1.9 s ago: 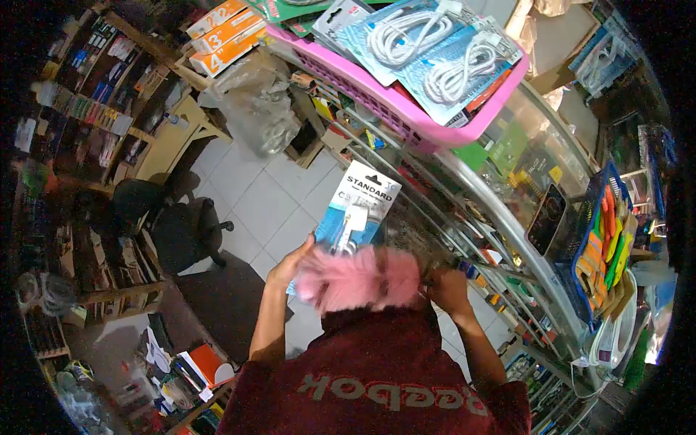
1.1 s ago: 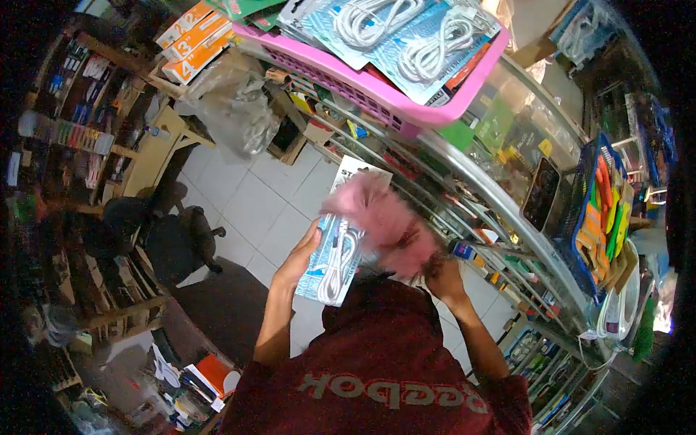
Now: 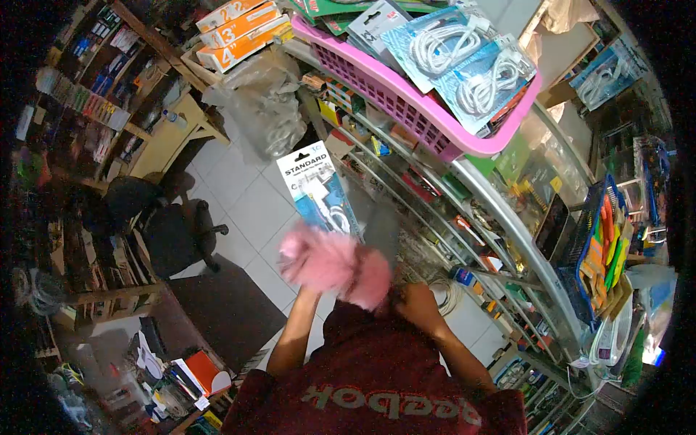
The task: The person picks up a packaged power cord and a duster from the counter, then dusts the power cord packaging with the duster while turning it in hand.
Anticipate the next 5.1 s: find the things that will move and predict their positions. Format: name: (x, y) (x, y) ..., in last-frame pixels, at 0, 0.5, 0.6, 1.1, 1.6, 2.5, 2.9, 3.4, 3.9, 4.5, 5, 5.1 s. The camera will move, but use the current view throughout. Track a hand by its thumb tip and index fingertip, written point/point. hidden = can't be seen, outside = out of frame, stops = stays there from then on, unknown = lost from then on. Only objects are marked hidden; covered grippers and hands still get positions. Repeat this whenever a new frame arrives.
blue and white packaged power cord: (324, 207) (359, 216) (365, 215) (373, 211) (330, 197) (318, 190) (318, 187) (356, 217) (360, 222) (363, 217) (356, 245) (361, 225)
pink feather duster: (339, 266) (395, 234) (400, 232) (405, 224) (386, 240) (384, 242) (363, 267) (391, 283) (389, 284) (386, 285) (390, 241) (384, 254)
left hand: (315, 230)/(319, 216) (339, 234)/(339, 214) (348, 233)/(347, 211) (354, 227)/(352, 208) (319, 214)/(314, 193) (302, 206)/(296, 188) (306, 206)/(302, 189) (337, 213)/(342, 199) (345, 218)/(341, 202) (346, 215)/(348, 198) (339, 236)/(344, 217) (339, 239)/(347, 220)
right hand: (399, 298)/(400, 287) (408, 288)/(406, 276) (409, 293)/(406, 281) (407, 292)/(403, 285) (411, 299)/(410, 284) (407, 302)/(411, 282) (413, 307)/(417, 291) (456, 286)/(455, 280) (447, 287)/(451, 283) (449, 287)/(447, 277) (444, 281)/(442, 274) (444, 283)/(440, 276)

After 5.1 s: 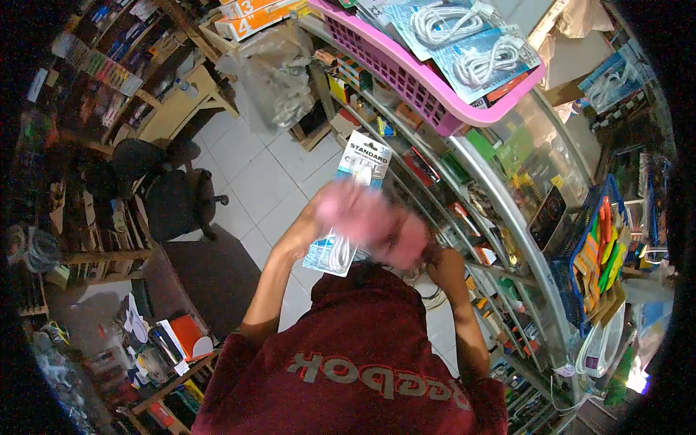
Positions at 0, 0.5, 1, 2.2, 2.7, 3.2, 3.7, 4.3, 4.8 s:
blue and white packaged power cord: (353, 185) (354, 217) (367, 212) (367, 236) (359, 232) (365, 205) (355, 217) (341, 210) (333, 210)
pink feather duster: (376, 225) (412, 206) (417, 202) (440, 196) (433, 205) (374, 237) (400, 190) (395, 188) (379, 193)
left hand: (329, 196)/(340, 181) (343, 201)/(351, 189) (352, 208)/(357, 191) (342, 240)/(369, 216) (331, 228)/(353, 226) (318, 215)/(345, 215) (325, 213)/(350, 206) (316, 202)/(342, 194) (308, 204)/(335, 197)
right hand: (433, 260)/(431, 253) (448, 265)/(444, 256) (450, 258)/(450, 254) (441, 260)/(446, 248) (430, 271)/(431, 261) (428, 271)/(431, 258) (430, 251)/(434, 243) (425, 250)/(431, 238) (420, 246)/(427, 234)

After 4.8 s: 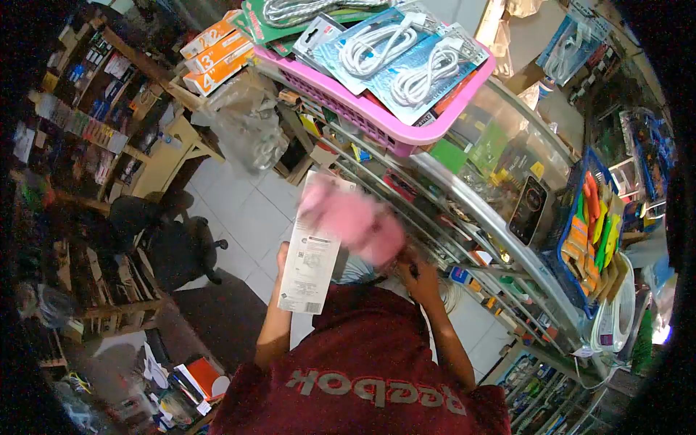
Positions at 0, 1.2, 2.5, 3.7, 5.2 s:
blue and white packaged power cord: (313, 246) (326, 252) (331, 231) (273, 225) (245, 206)
pink feather duster: (355, 222) (385, 207) (356, 271) (312, 302) (295, 258)
left hand: (289, 244)/(314, 233) (303, 245)/(318, 242) (321, 229)/(326, 227) (254, 224)/(270, 217) (235, 219)/(239, 191)
right hand: (402, 265)/(408, 252) (408, 275)/(413, 267) (412, 284)/(413, 274) (375, 293)/(376, 278) (351, 264)/(360, 253)

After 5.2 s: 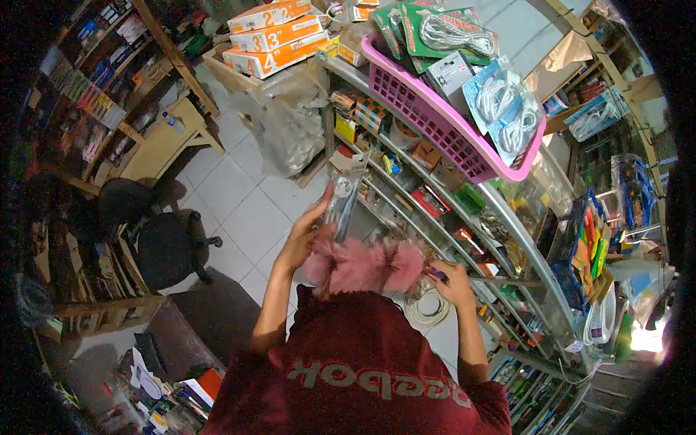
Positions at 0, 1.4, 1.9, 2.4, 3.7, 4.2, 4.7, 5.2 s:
blue and white packaged power cord: (341, 212) (339, 250) (340, 265) (354, 255) (366, 255) (391, 260) (433, 269) (443, 276)
pink feather duster: (368, 266) (411, 214) (404, 242) (422, 206) (414, 203) (442, 212) (463, 234) (482, 221)
left hand: (333, 226)/(329, 194) (341, 257)/(344, 212) (347, 261)/(351, 225) (341, 275)/(351, 239) (343, 285)/(357, 245) (370, 284)/(385, 246) (420, 289)/(431, 250) (425, 301)/(439, 263)
right hand: (429, 272)/(434, 263) (451, 263)/(456, 254) (454, 263)/(458, 252) (451, 257)/(455, 249) (451, 260)/(454, 254) (471, 265)/(478, 256) (493, 277)/(494, 270) (494, 276)/(492, 276)

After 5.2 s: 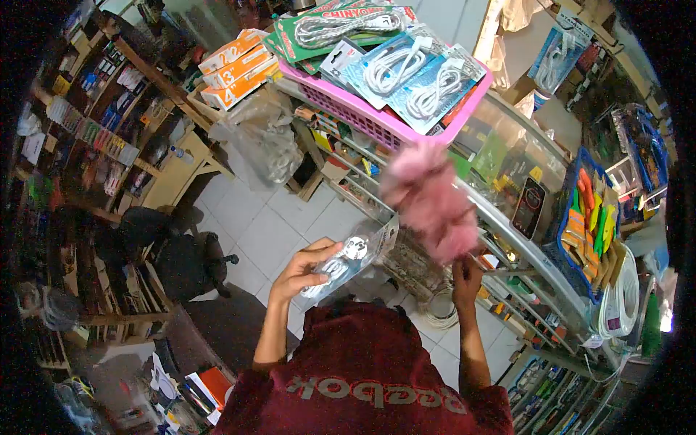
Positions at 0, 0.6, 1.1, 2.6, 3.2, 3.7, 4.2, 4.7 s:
blue and white packaged power cord: (348, 259) (263, 287) (243, 268) (291, 250) (258, 241) (257, 238) (259, 245) (273, 256)
pink feather duster: (433, 203) (356, 252) (298, 323) (368, 194) (292, 288) (318, 246) (323, 263) (359, 259)
left hand: (326, 284)/(343, 246) (250, 301)/(262, 268) (249, 295)/(260, 280) (283, 251)/(305, 240) (262, 263)/(273, 249) (264, 243)/(276, 232) (256, 244)/(269, 238) (258, 253)/(268, 247)
right hand: (455, 264)/(456, 264) (385, 294)/(394, 285) (343, 327)/(348, 318) (392, 248)/(396, 242) (352, 291)/(353, 284) (351, 298)/(357, 295) (353, 308)/(359, 310) (351, 317)/(353, 316)

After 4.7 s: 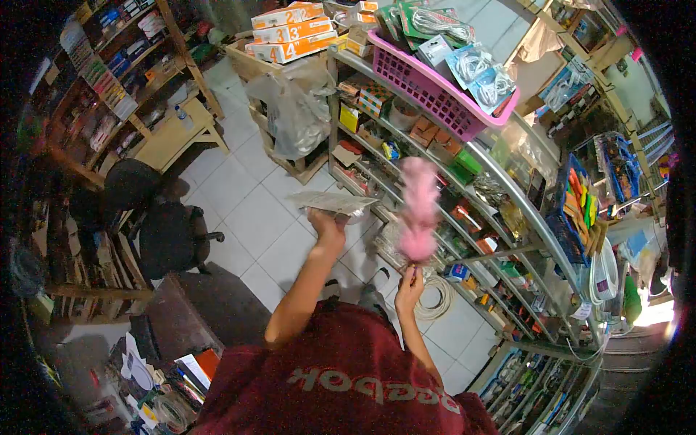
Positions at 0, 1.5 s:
blue and white packaged power cord: (332, 203) (312, 203)
pink feather duster: (418, 212) (381, 215)
left hand: (317, 198)/(326, 194) (295, 196)/(288, 203)
right hand: (407, 269)/(405, 269) (400, 258)/(404, 252)

